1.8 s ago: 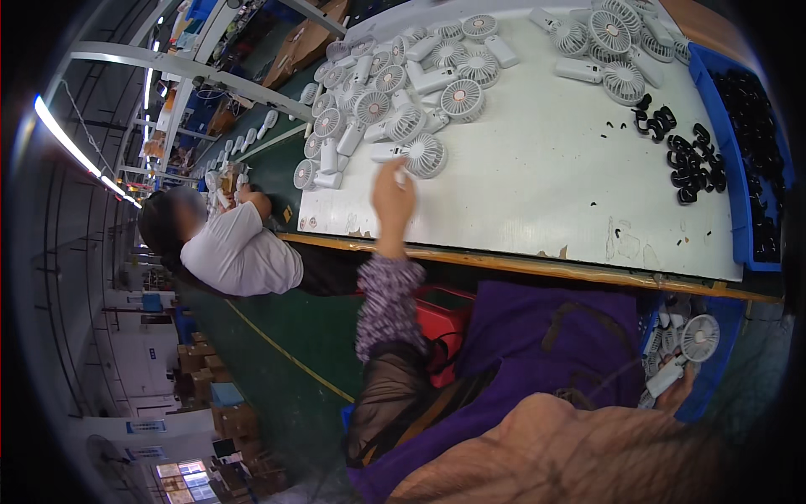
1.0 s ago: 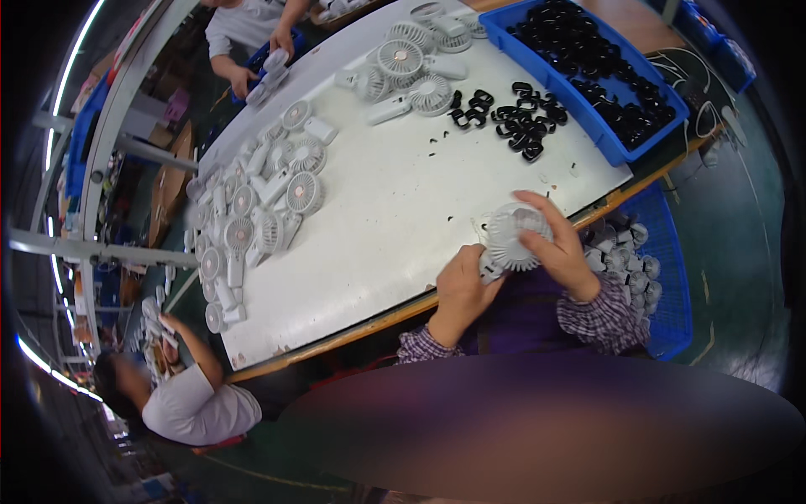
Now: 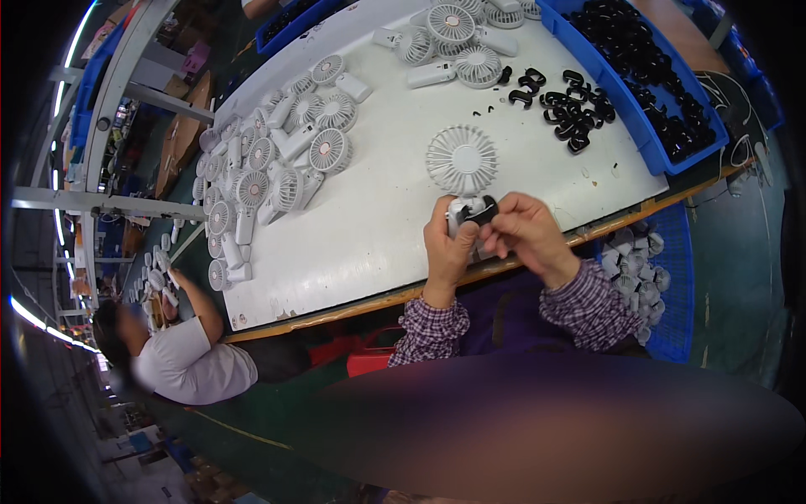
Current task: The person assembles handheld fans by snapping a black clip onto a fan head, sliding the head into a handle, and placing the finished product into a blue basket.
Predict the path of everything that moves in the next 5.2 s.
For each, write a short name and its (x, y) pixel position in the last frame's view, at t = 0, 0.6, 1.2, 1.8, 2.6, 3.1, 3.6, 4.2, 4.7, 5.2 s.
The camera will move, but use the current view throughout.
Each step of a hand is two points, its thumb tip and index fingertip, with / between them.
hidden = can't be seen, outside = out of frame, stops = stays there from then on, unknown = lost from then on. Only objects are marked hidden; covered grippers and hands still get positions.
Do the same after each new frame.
white handheld fan: (463, 180) (524, 239) (505, 221) (509, 203) (476, 206) (516, 222) (638, 306) hidden hidden hidden
white handheld fan: (282, 194) (282, 194) (282, 194) (282, 194) (282, 194) hidden hidden (284, 199) (419, 218) (490, 213)
black plastic clip: (480, 212) (518, 258) (511, 239) (508, 224) (480, 222) (512, 240) hidden hidden hidden hidden
left hand: (472, 223)/(466, 202) (504, 231)/(542, 266) (487, 250)/(518, 284) (522, 248)/(513, 237) (505, 249)/(500, 241) (494, 281)/(524, 283) (604, 337)/(602, 350) (272, 222)/(254, 207) (425, 237)/(390, 220) (482, 229)/(481, 237)
right hand: (499, 216)/(499, 217) (535, 212)/(519, 167) (519, 232)/(488, 210) (528, 221)/(516, 193) (561, 225)/(559, 236) (549, 243)/(527, 227) (647, 306)/(633, 297) (633, 271)/(633, 270) (578, 216)/(577, 186) (508, 169)/(504, 162)

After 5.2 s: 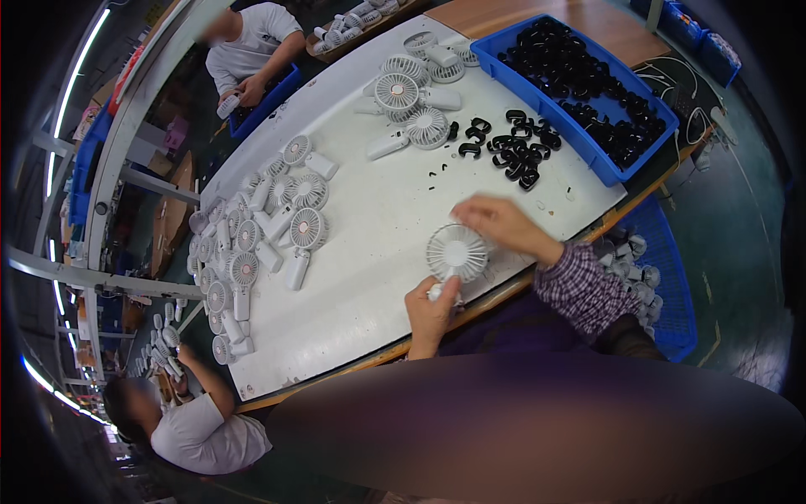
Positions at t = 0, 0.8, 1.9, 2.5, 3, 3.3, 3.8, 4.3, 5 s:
white handheld fan: (452, 265) (383, 253) (457, 264) (628, 296) hidden hidden hidden hidden hidden
white handheld fan: (305, 241) (305, 241) (305, 241) (321, 217) (424, 271) (484, 280) (402, 256) (433, 245) (475, 251)
black plastic clip: hidden (458, 199) (469, 272) hidden hidden hidden hidden hidden hidden
black plastic clip: hidden hidden hidden hidden hidden hidden hidden (444, 266) (477, 265)
left hand: (451, 279)/(452, 286) (421, 270)/(416, 261) (464, 297)/(494, 300) (327, 242)/(309, 227) (433, 293)/(441, 291) (493, 305)/(491, 302) (414, 278)/(417, 272) (451, 268)/(443, 266) (456, 266)/(501, 277)
right hand: (462, 222)/(459, 215) (475, 205)/(471, 206) (480, 266)/(453, 249) (635, 288)/(627, 290) (592, 253)/(585, 249) (495, 266)/(482, 230) (487, 151)/(482, 147) (467, 262)/(467, 272) (472, 238)/(467, 207)

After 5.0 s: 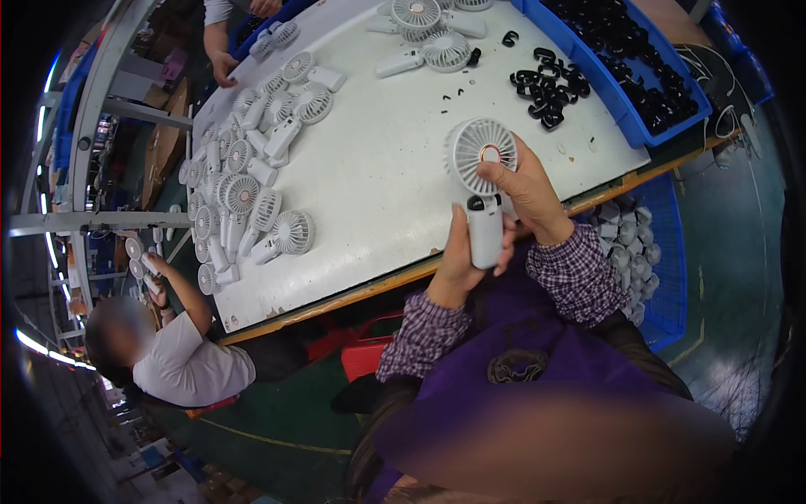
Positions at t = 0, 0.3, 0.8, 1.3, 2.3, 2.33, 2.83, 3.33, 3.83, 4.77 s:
white handheld fan: (484, 185) (461, 210) hidden hidden hidden hidden hidden hidden hidden hidden
white handheld fan: (285, 238) (285, 238) (287, 237) (428, 228) (394, 184) (405, 177) (454, 195) (474, 197) (565, 232) hidden
white handheld fan: (262, 217) (262, 217) (262, 217) (262, 217) (262, 217) (262, 217) (262, 217) (262, 217) (262, 217) (490, 211)
black plastic clip: (482, 202) (476, 222) hidden hidden hidden hidden hidden hidden hidden hidden
black plastic clip: (509, 38) (509, 38) (509, 38) (509, 38) (467, 73) (464, 103) (439, 228) (473, 213) hidden hidden
left hand: (459, 200)/(508, 219) (471, 249)/(504, 256) (275, 260)/(258, 244) (435, 243)/(411, 226) (405, 214)/(402, 205) (414, 212)/(409, 202) (459, 228)/(446, 219) (456, 219)/(499, 234) (501, 244)/(517, 256) (484, 235)/(458, 210)
right hand: (482, 171)/(477, 137) (492, 218)/(464, 199) (628, 263)/(624, 260) (585, 226)/(578, 202) (483, 87)/(487, 78) (482, 113)/(483, 102) (479, 238)/(473, 219) (475, 174)/(465, 153) (575, 246)/(550, 218) (512, 216)/(513, 163)

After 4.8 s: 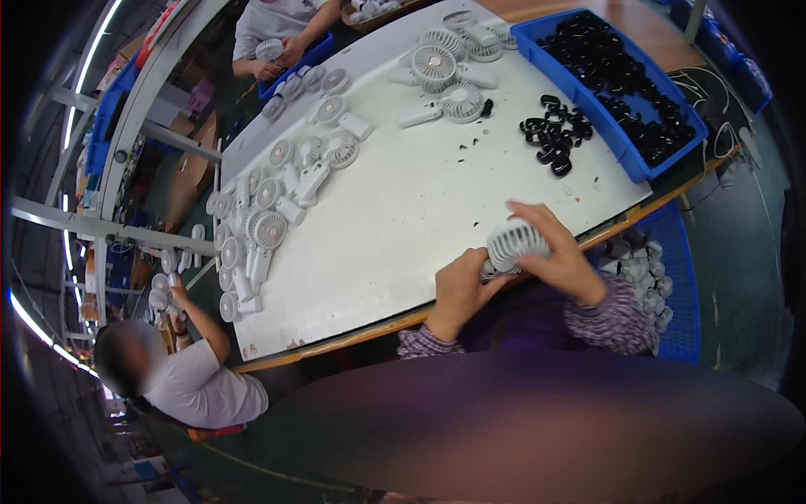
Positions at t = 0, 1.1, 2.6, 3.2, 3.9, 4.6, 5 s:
white handheld fan: (509, 252) (461, 219) (498, 259) (490, 258) (501, 260) (558, 254) hidden
black plastic clip: (486, 108) (468, 233) (477, 276) (488, 279) (489, 272) hidden hidden
left hand: (502, 273)/(479, 250) (476, 261)/(450, 235) (500, 290)/(485, 278) (492, 285)/(491, 277) (470, 257)/(503, 278) (545, 282)/(566, 283) (452, 174)/(439, 159)
right hand: (528, 254)/(529, 206) (488, 239)/(500, 237) (504, 283)/(502, 275) (536, 248)/(502, 212) (530, 251)/(523, 207) (579, 264)/(553, 248) (633, 308)/(628, 311)

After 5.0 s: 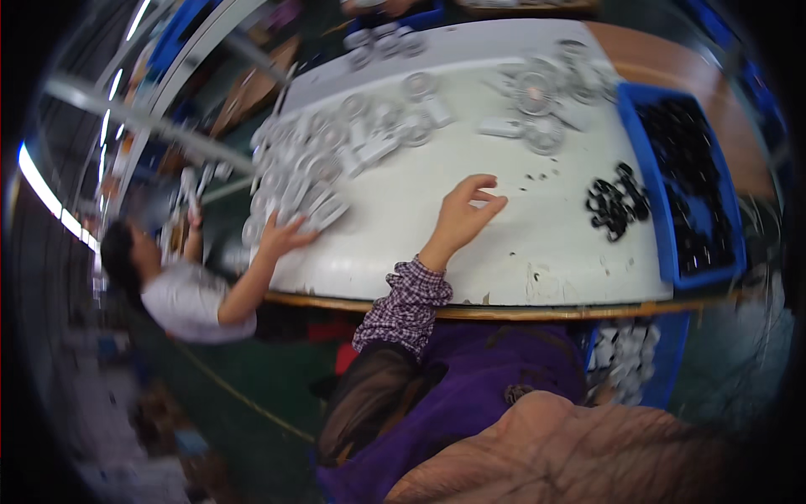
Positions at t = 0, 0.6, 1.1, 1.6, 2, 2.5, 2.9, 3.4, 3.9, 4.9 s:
white handheld fan: (529, 132) (529, 132) (529, 132) (529, 132) (529, 132) (473, 176) (472, 206) (427, 231) (428, 220) (418, 250)
white handheld fan: (544, 100) (544, 100) (544, 100) (544, 100) (544, 100) (490, 150) (474, 163) (413, 190) stops
white handheld fan: (570, 58) (570, 58) (570, 58) (570, 58) (556, 58) (527, 92) (519, 123) (486, 151) stops
bunch of white handheld fans: (550, 79) (550, 79) (550, 79) (550, 79) (533, 90) (513, 120) (504, 138) (486, 151) stops
pile of black plastic clips: (617, 202) (617, 202) (617, 202) (617, 202) (617, 202) (617, 202) (617, 202) (617, 202) (578, 203) (582, 211)
left hand: (501, 203)/(494, 183) (304, 276)/(303, 273) (265, 214)/(260, 211) (312, 160)/(299, 158) (490, 153)/(484, 106) (457, 175)/(464, 147) (452, 220)/(450, 191) (423, 250)/(412, 230) (424, 237)/(408, 220) (414, 263)/(425, 255)
right hand: (612, 376)/(607, 377) (567, 318)/(571, 333) (310, 242)/(300, 230) (410, 120)/(407, 100) (542, 66)/(568, 65) (514, 106)/(546, 104) (502, 146)/(542, 143) (534, 182)/(557, 164) (565, 203)/(581, 186) (690, 203)/(697, 185)

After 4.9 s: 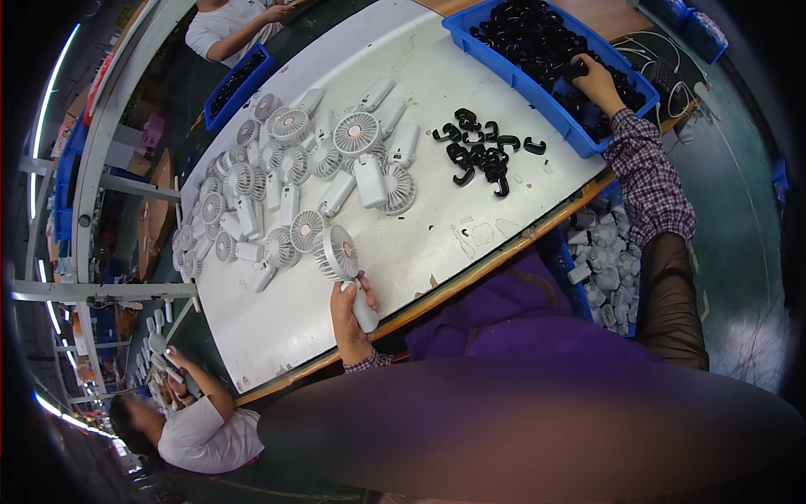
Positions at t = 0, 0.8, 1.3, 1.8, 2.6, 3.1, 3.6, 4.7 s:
white handheld fan: (345, 271) (417, 239) (445, 301) (415, 232) (488, 246) (509, 251) (611, 314) hidden
black plastic clip: hidden hidden hidden (496, 199) (474, 261) hidden hidden hidden
handful of black plastic clips: (578, 71) (498, 120) (513, 116) stops
left hand: (351, 285)/(358, 272) (424, 263)/(398, 244) (452, 311)/(449, 309) (425, 257)/(426, 247) (458, 248)/(493, 269) (477, 290)/(501, 294) (456, 251)/(461, 257) (373, 163)/(362, 166)
right hand: (575, 79)/(573, 61) (487, 116)/(490, 97) (445, 277)/(435, 262) (509, 205)/(507, 203) (504, 242)/(486, 199) (502, 269)/(484, 253) (592, 319)/(603, 309) (593, 251)/(591, 248)

